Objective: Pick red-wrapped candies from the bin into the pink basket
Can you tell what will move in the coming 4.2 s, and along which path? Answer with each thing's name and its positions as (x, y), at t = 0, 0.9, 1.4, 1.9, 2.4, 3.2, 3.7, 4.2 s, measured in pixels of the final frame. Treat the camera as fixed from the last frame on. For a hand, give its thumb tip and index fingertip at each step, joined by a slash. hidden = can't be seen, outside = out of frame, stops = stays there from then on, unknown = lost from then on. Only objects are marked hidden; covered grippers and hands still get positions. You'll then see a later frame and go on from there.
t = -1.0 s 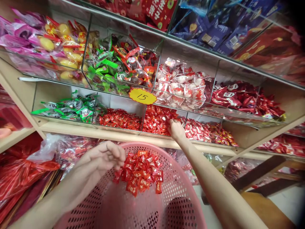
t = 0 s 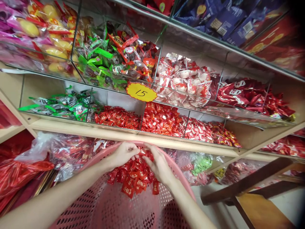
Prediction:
pink perforated plastic basket: (128, 200) (129, 194) (128, 189) (124, 196) (120, 202) (123, 196) (127, 195) (127, 194)
left hand: (141, 150)/(138, 157) (145, 149)/(139, 154) (137, 141)/(133, 148) (123, 142)/(124, 147) (127, 155)/(136, 146) (127, 156)/(129, 151) (124, 155)/(128, 153) (128, 154)/(127, 150)
right hand: (145, 157)/(143, 144) (158, 147)/(154, 143) (168, 128)/(165, 124) (168, 126)/(166, 120) (142, 157)/(140, 141) (155, 149)/(156, 139) (155, 149)/(154, 142) (158, 145)/(156, 141)

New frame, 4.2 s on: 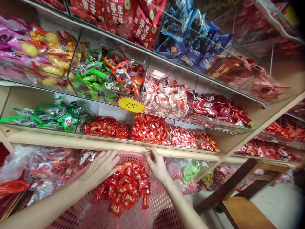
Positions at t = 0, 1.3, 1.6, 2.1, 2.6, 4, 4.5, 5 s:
pink perforated plastic basket: (116, 207) (112, 216) (112, 217) (110, 218) (111, 216) (110, 219) (112, 214) (114, 208)
red-wrapped candy: hidden (143, 152) (136, 161) hidden hidden hidden hidden hidden
left hand: (118, 165)/(117, 161) (110, 161)/(113, 157) (109, 163)/(113, 158) stops
right hand: (147, 154)/(146, 149) (144, 155)/(149, 143) (135, 165)/(135, 158) (123, 164)/(120, 161) (139, 142)/(138, 142) (134, 167)/(134, 163) (131, 165)/(131, 162) (137, 150)/(137, 150)

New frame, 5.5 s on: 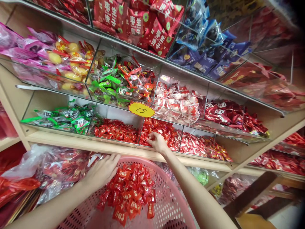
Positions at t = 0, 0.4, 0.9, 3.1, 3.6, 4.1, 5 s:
pink perforated plastic basket: (122, 211) (120, 213) (116, 222) outside outside outside (121, 211)
left hand: (115, 166)/(120, 159) (117, 164)/(121, 158) (126, 176)/(133, 170) (120, 192)/(123, 188) (120, 188)/(124, 183) (121, 169)/(122, 169) (125, 160)/(128, 159)
right hand: (148, 140)/(148, 137) (150, 146)/(149, 136) (136, 182)/(132, 163) unknown

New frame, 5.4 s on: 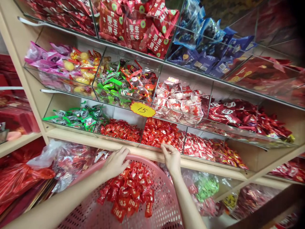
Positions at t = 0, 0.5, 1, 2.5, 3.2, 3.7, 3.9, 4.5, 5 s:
pink perforated plastic basket: (120, 209) (122, 208) (120, 213) (117, 216) (121, 210) (118, 212) (118, 212) (116, 213) (115, 219)
red-wrapped candy: (160, 146) (153, 146) (138, 160) hidden hidden hidden hidden hidden hidden
left hand: (127, 159)/(129, 157) (129, 159)/(131, 157) (133, 164)/(132, 164) (130, 165)/(134, 163) (129, 164)/(133, 163) (128, 165)/(131, 164) (128, 165)/(131, 164) (130, 160)/(130, 164) (130, 162)/(129, 166)
right hand: (163, 146)/(160, 145) (160, 150)/(159, 146) (142, 161)/(141, 159) (129, 197)/(131, 194) (138, 162)/(141, 166) (155, 141)/(157, 147) (161, 138)/(162, 144) (139, 163)/(139, 171) (140, 165)/(140, 171)

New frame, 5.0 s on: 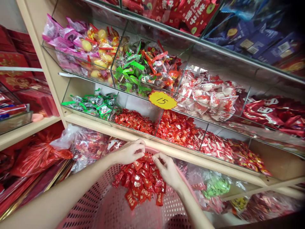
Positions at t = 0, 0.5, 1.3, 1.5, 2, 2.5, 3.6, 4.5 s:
left hand: (144, 153)/(143, 156) (145, 153)/(145, 155) (143, 154)/(144, 156) (143, 154)/(144, 156) (142, 155)/(143, 156) (145, 161)/(146, 155) (149, 154)/(145, 157) (149, 155)/(145, 157)
right hand: (155, 157)/(154, 163) (155, 180)/(156, 187) (151, 175)/(150, 179) (151, 170)/(153, 176) (166, 136)/(164, 136) (155, 150)/(155, 152) (149, 164)/(150, 163) (149, 166)/(150, 166)

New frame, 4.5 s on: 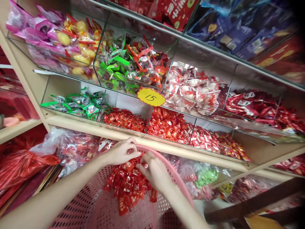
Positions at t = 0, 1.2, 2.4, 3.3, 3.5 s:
pink perforated plastic basket: (125, 204) (122, 203) (123, 210) (123, 207) (124, 207)
left hand: (140, 153)/(137, 156) (137, 156)/(138, 154) (132, 152)/(137, 154) stops
right hand: (141, 165)/(142, 164) (149, 148)/(148, 148) (144, 160)/(144, 163) (134, 170)/(134, 174) (142, 152)/(143, 158)

